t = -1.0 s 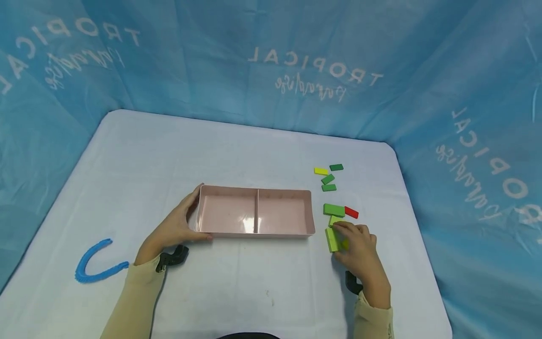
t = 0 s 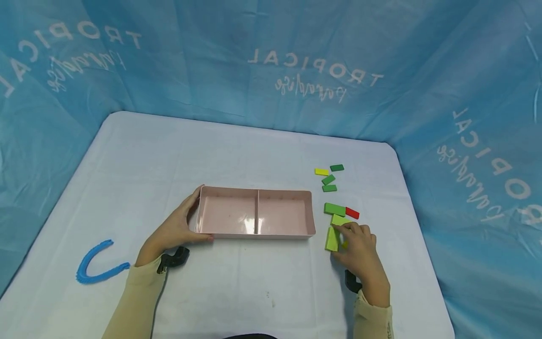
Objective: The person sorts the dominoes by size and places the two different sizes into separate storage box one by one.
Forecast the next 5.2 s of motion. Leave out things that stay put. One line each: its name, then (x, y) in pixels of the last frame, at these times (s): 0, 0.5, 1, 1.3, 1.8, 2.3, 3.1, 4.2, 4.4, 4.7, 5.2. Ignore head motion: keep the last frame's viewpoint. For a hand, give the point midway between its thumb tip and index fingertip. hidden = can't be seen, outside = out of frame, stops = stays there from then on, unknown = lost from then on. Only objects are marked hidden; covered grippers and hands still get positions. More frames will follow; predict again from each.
large light green domino: (332, 238) (336, 233) (320, 217) (309, 214) (285, 208) (255, 210) (224, 214) (208, 216) stops
right hand: (335, 240) (339, 235) (321, 220) (310, 216) (285, 211) (256, 212) (223, 216) (206, 220) (207, 219) (207, 220) (214, 212)

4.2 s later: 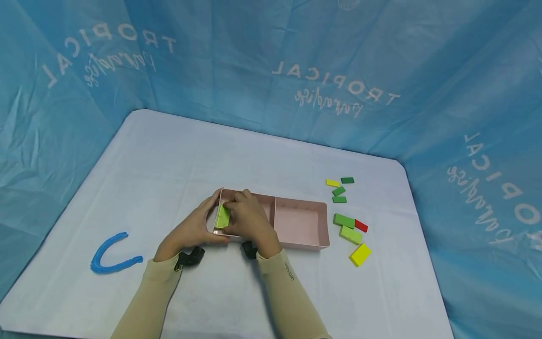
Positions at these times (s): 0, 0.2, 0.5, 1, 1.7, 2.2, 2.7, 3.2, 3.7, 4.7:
right hand: (221, 220) (222, 220) (222, 220) (230, 212) (280, 215) (316, 219) (343, 228) (362, 243) (367, 249) (363, 253)

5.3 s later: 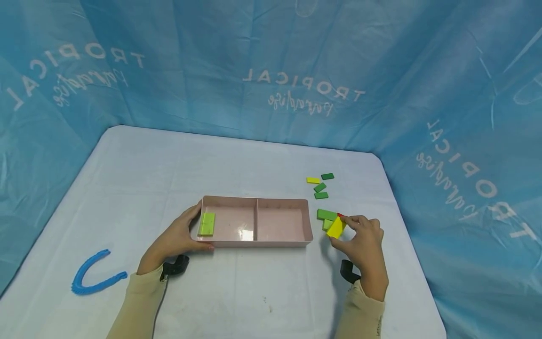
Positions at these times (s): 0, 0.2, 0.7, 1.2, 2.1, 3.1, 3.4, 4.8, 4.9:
large yellow domino: (336, 227) (330, 224) (310, 219) (289, 215) (246, 217) (219, 223) stops
right hand: (337, 229) (330, 225) (311, 220) (290, 216) (246, 218) (218, 225) stops

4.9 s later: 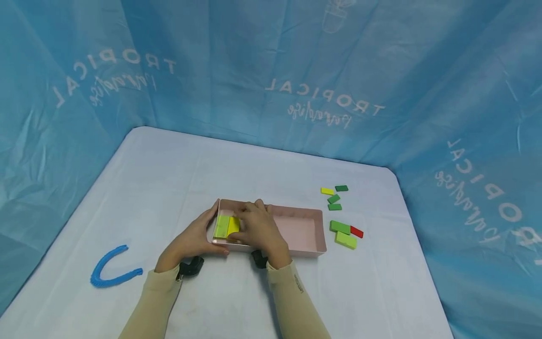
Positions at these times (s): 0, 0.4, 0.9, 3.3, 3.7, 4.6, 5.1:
large light green domino: (346, 240) (346, 240) hidden (347, 237) (350, 232) (323, 223) (300, 217)
right hand: (232, 227) (269, 217) (326, 221) (352, 240) (352, 232) (324, 222) (302, 217)

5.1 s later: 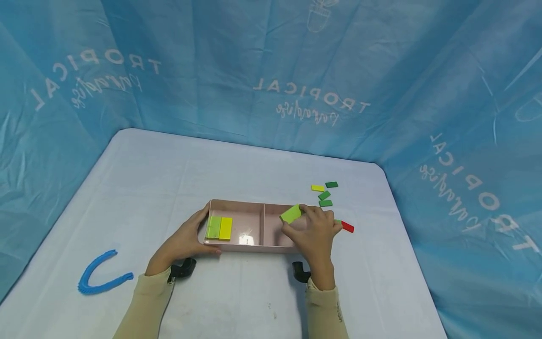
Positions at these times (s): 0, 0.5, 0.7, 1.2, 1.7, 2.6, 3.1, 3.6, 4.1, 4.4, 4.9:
large light green domino: (291, 215) (265, 215) (258, 215) (242, 219) (239, 225) (235, 229) stops
right hand: (293, 215) (267, 214) (259, 216) (241, 220) (238, 227) (234, 231) (234, 231) (233, 230) (257, 217) (293, 217) (319, 216)

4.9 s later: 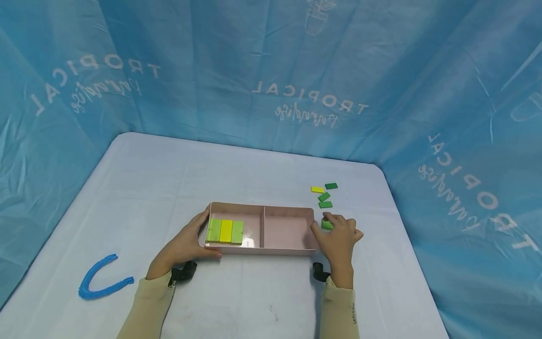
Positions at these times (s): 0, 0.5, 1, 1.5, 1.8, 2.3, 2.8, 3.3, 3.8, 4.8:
large green domino: (328, 225) (333, 223) (331, 223) (331, 224) (331, 224) (333, 220) (319, 212) (285, 216) (257, 221) (246, 231)
right hand: (319, 218) (335, 220) (338, 225) (336, 227) (335, 226) (336, 221) (318, 213) (287, 217) (260, 220) (246, 233)

